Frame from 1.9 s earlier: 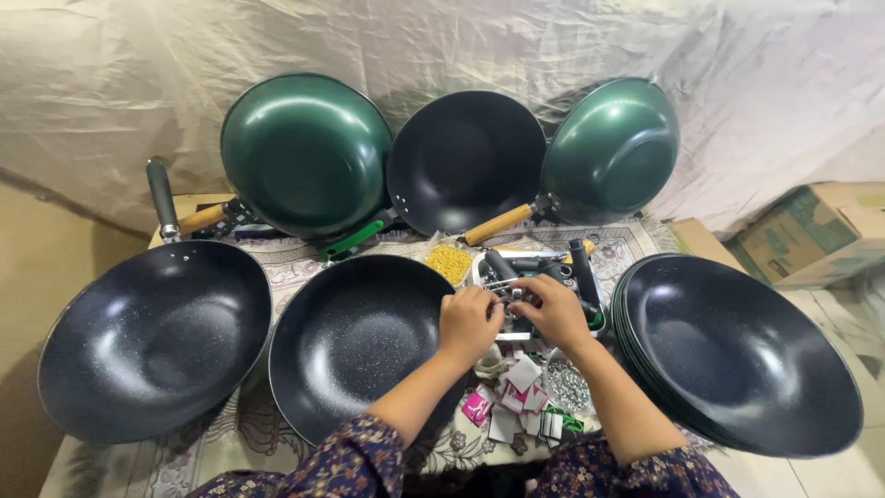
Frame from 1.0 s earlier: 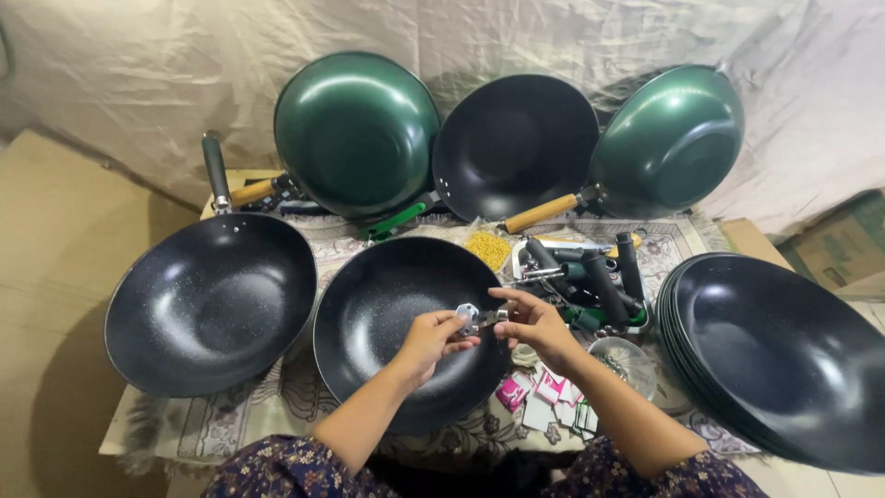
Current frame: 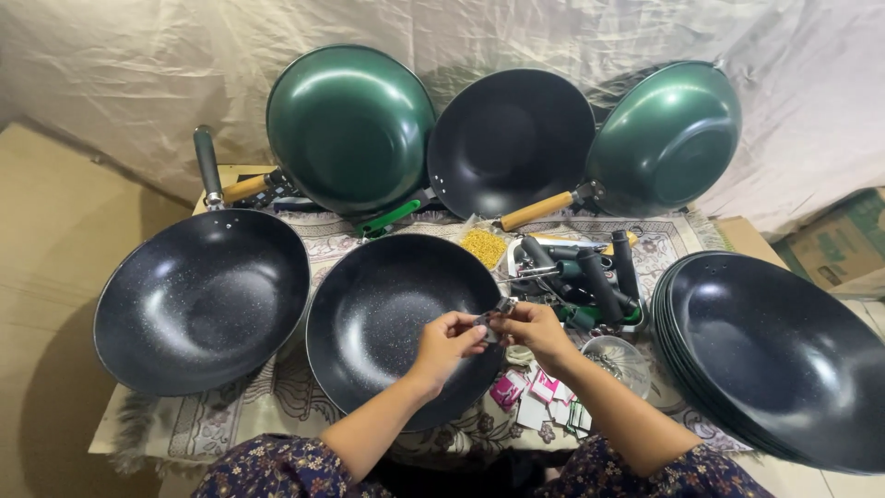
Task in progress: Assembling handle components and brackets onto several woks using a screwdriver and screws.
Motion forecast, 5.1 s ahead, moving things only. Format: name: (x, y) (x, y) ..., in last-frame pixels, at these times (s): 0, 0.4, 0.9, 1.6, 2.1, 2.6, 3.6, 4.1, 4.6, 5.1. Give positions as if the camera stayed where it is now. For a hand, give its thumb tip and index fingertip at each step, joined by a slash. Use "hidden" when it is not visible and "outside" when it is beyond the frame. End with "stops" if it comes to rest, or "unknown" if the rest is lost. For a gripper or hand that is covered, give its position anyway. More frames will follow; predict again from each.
green wok with black interior, no handle: (401, 326) (406, 331) (407, 311) (428, 343) (430, 348) (422, 337) (420, 333) stops
metal handle bracket: (495, 318) (516, 297) (541, 279) (483, 310) (475, 306) (475, 308) (460, 302) (463, 307) stops
left hand: (483, 328)/(480, 321) (492, 386)/(490, 349) (452, 340)/(469, 314) (424, 307)/(432, 301) (432, 309)/(438, 305) (445, 325)/(433, 311) (433, 312)/(425, 305) (436, 317)/(428, 310) (439, 334)/(430, 306) (436, 335)/(429, 308)
right hand: (489, 323)/(492, 316) (519, 307)/(515, 303) (536, 286)/(536, 274) (478, 297)/(474, 292) (472, 297)/(476, 297) (475, 312)/(478, 305) (466, 322)/(469, 282) (469, 326)/(472, 296) (468, 327)/(471, 302) (467, 330)/(470, 305)

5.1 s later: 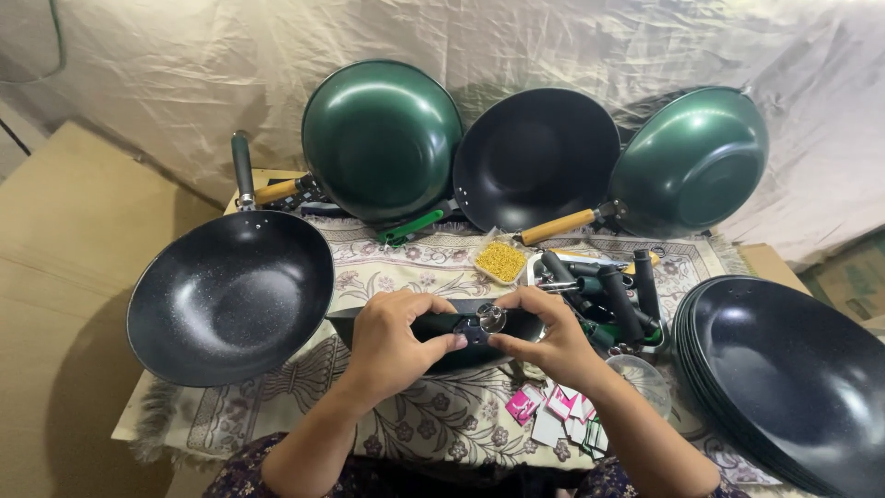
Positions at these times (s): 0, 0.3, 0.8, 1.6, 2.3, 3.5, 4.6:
green wok with black interior, no handle: (437, 336) (434, 333) (437, 334) (439, 324) (454, 311) (454, 314) (445, 316)
left hand: (457, 344)/(451, 317) (454, 345)/(448, 317) (459, 345)/(454, 325) (467, 339)/(463, 331) stops
right hand: (487, 342)/(491, 316) (488, 348)/(492, 320) (490, 351)/(494, 327) (488, 348)/(492, 319) (606, 364)/(603, 356) (613, 384)/(605, 379) (602, 391)/(610, 390)

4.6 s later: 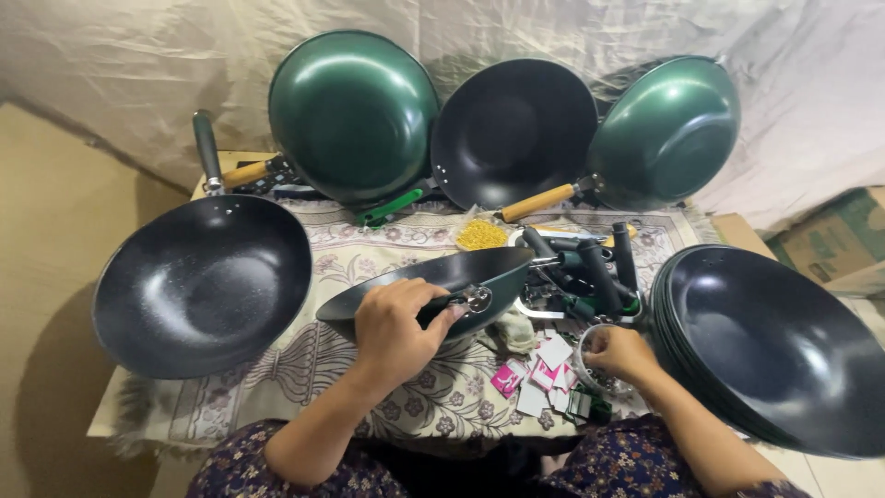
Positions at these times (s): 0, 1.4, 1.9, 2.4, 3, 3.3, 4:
right hand: (587, 361)/(594, 359) (467, 274)/(462, 265) (461, 295)/(452, 291) (463, 305)/(456, 302) (464, 300)/(460, 303) (471, 291)/(477, 300) (483, 303)/(461, 301)

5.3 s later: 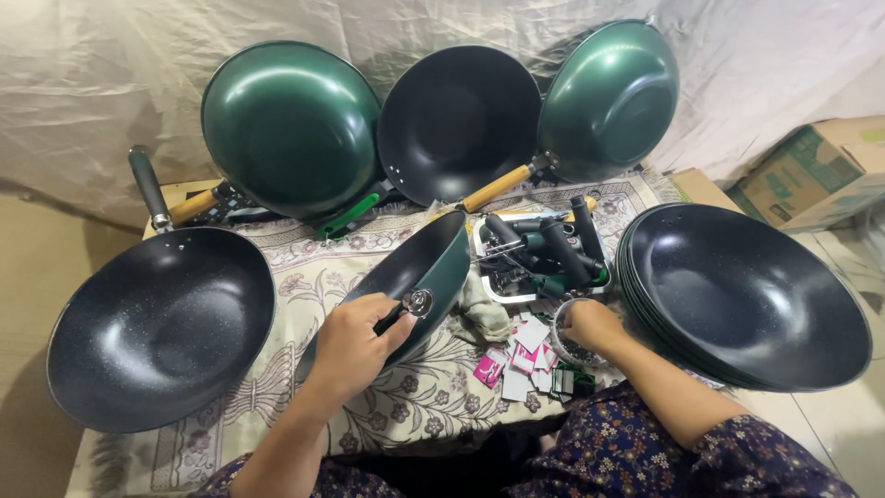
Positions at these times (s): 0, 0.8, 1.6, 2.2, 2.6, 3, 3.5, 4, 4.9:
green wok with black interior, no handle: (401, 293) (389, 290) (391, 281) (386, 279) (385, 278) (385, 279) stops
right hand: (568, 334)/(568, 330) (561, 336)/(567, 333) (438, 317)/(435, 308) (428, 317)/(431, 308) (418, 309)/(422, 299) (422, 306)/(415, 306) (419, 310)/(416, 308) (420, 309)/(421, 312) (424, 310)/(419, 315)

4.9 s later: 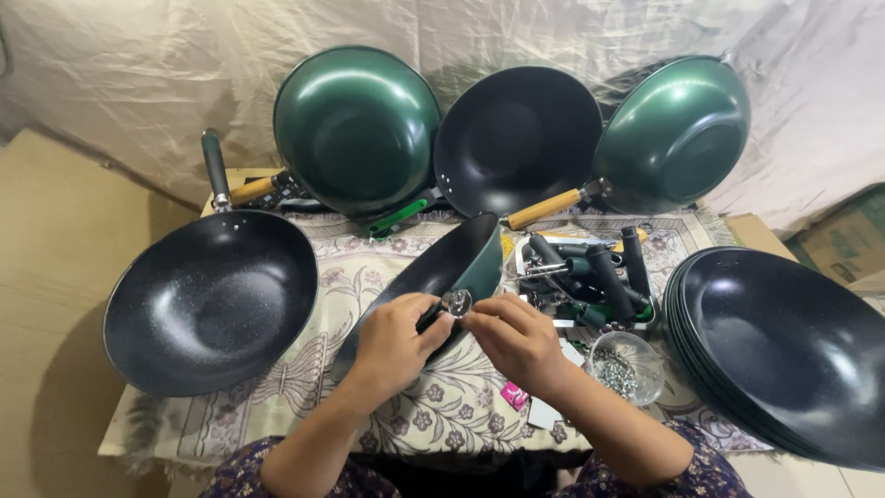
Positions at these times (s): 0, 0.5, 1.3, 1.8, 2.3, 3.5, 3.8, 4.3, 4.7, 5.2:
left hand: (451, 313)/(444, 316) (449, 313)/(443, 314) (448, 311)/(440, 312) (450, 310)/(442, 311) (451, 311)/(444, 316) (454, 312)/(448, 314) (455, 313)/(450, 313) (458, 329)/(454, 311) stops

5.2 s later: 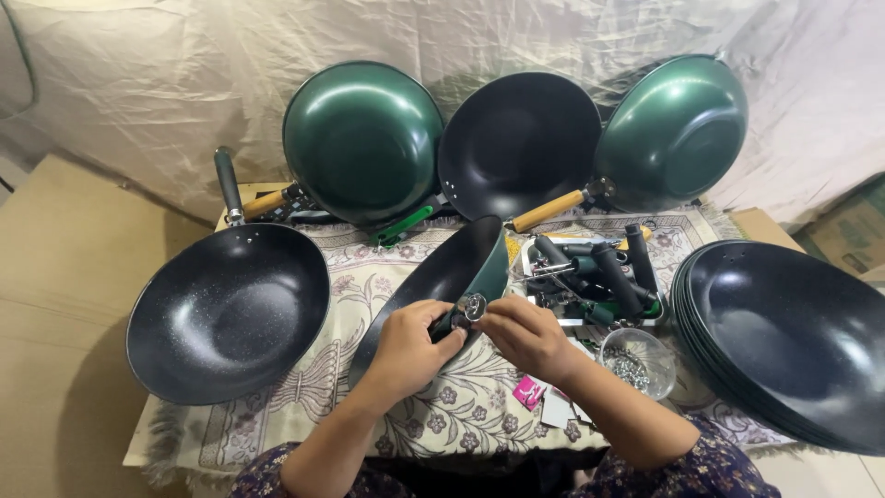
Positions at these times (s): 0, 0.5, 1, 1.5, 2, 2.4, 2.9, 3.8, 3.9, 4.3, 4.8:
metal handle bracket: (472, 310) (477, 309) (474, 300) (472, 300) (477, 303) (489, 312) (492, 313) (487, 307) (487, 305) (494, 307) (497, 314)
left hand: (462, 335)/(460, 317) (464, 342)/(471, 321) (465, 333)/(469, 315) (465, 332)/(469, 315) (474, 333)/(472, 315) (477, 345)/(483, 326) (480, 345)/(487, 330) (477, 341)/(483, 324) (477, 339)/(484, 321) (483, 342)/(488, 323) (481, 345)/(488, 324)
right hand: (481, 317)/(478, 318) (490, 314)/(485, 308) (486, 313)/(487, 305) (479, 315)/(481, 306) (482, 307)/(481, 307) (491, 322)/(492, 314) (488, 317)/(490, 314) (487, 320)/(488, 312) (500, 311)/(499, 299) (490, 314)/(494, 312) (490, 317)/(491, 322)

